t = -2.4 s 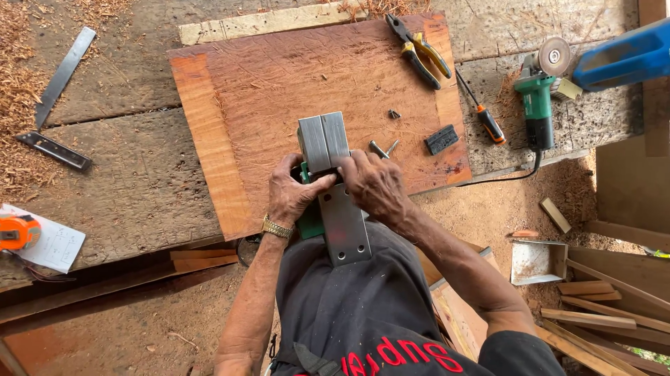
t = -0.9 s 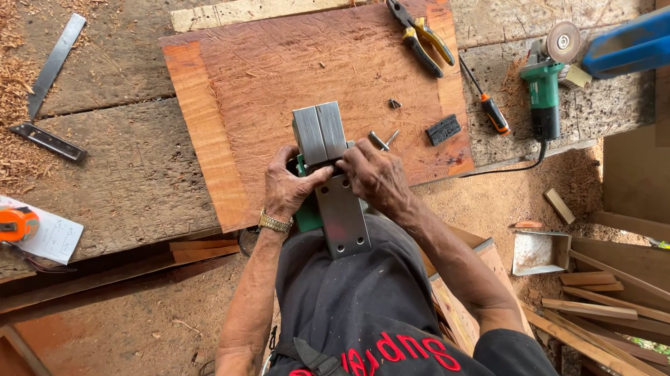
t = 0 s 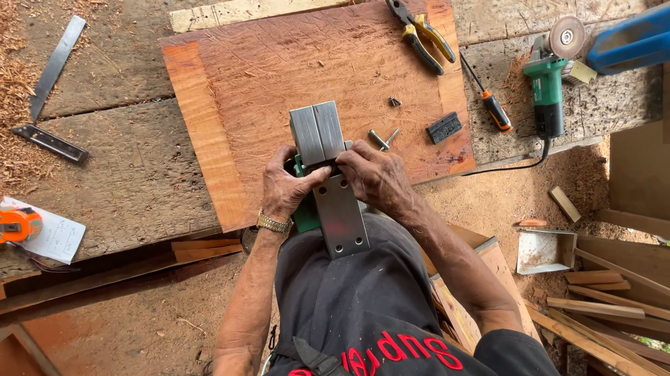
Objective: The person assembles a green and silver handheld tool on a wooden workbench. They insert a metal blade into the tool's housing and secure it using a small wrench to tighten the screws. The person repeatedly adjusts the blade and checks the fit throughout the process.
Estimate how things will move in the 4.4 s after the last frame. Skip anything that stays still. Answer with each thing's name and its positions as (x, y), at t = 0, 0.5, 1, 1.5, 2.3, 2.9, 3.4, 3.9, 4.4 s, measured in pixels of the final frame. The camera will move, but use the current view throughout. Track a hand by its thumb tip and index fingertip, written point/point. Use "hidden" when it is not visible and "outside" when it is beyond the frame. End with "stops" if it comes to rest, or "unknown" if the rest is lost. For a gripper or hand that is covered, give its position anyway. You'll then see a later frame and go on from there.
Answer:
small dark bolt: (397, 102) (397, 102) (407, 98) (308, 173) hidden hidden hidden hidden hidden
left hand: (327, 173)/(307, 154) (324, 173)/(302, 156) (320, 169)/(302, 152) (310, 176)/(294, 148) (311, 180)/(294, 149) stops
right hand: (341, 167)/(342, 159) (386, 116)/(394, 101) (408, 101)/(411, 98) (323, 178)/(321, 166) (321, 179)/(303, 172) (306, 170)/(320, 167) (314, 180)/(308, 172) (304, 175)/(332, 173) (306, 178)/(331, 174)

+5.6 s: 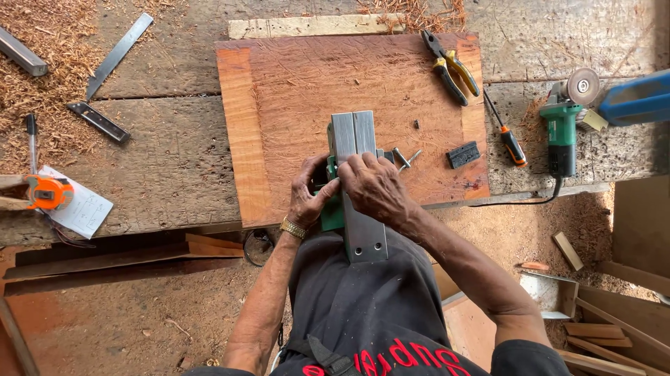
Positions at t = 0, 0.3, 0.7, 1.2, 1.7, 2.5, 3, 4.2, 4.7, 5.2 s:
right hand: (347, 179)/(349, 172) (344, 175)/(350, 165) (333, 181)/(352, 170) (342, 173)/(348, 169) (342, 179)/(349, 172) (343, 174)/(350, 171) (344, 176)/(347, 167) (338, 180)/(348, 169) (348, 182)/(344, 175) (345, 178)/(348, 173)

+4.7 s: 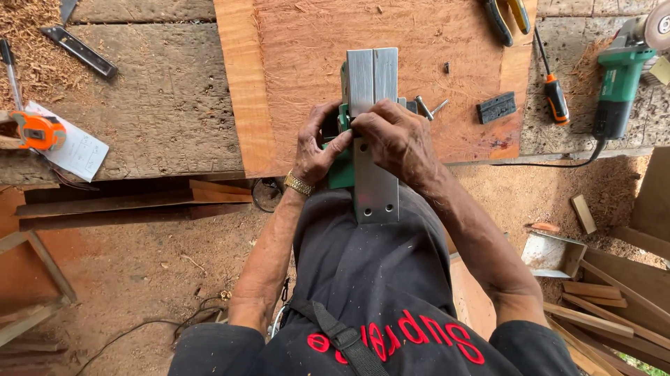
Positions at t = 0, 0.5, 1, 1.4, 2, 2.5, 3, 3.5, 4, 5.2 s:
small dark bolt: (447, 68) (447, 68) (447, 68) (447, 68) (447, 68) (447, 68) (451, 69) (429, 128) (401, 141) (368, 131)
right hand: (362, 135)/(358, 127) (358, 129)/(363, 125) (360, 135)/(357, 128) (360, 131)/(370, 128) (362, 135)/(362, 128) (363, 129)/(367, 125) (446, 66)/(453, 68) (434, 132)/(436, 123) (408, 144)/(410, 137) (381, 143)/(369, 134)

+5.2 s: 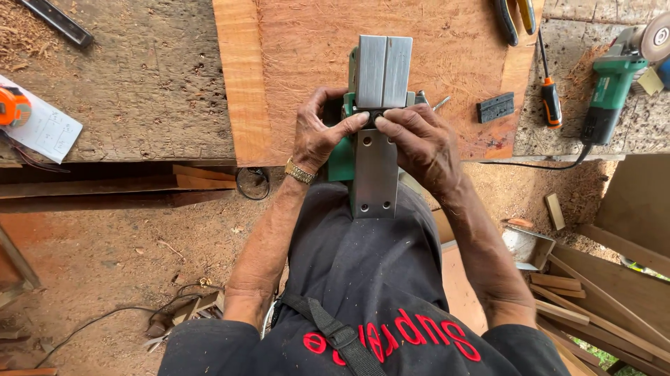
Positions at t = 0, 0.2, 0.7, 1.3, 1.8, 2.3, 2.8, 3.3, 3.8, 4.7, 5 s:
right hand: (390, 132)/(380, 122) (391, 131)/(376, 121) (387, 126)/(381, 118) (374, 111)/(397, 124) (385, 128)/(384, 117) (364, 136)/(393, 112) (365, 136)/(397, 111) (377, 123)/(390, 123) (366, 115)/(392, 120) (367, 123)/(394, 122) (365, 125)/(395, 126)

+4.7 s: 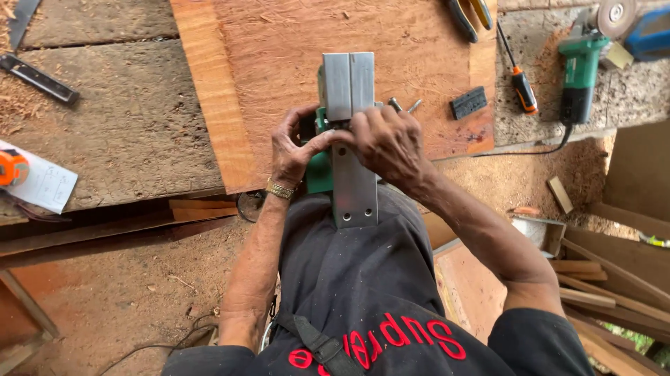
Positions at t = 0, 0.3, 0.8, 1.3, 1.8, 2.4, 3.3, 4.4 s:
right hand: (341, 135)/(366, 131) (338, 137)/(366, 134) (353, 135)/(371, 138) (354, 140)/(364, 131) (352, 141)/(353, 133) (350, 142)/(360, 130) (349, 141)/(357, 131) (353, 142)/(363, 135)

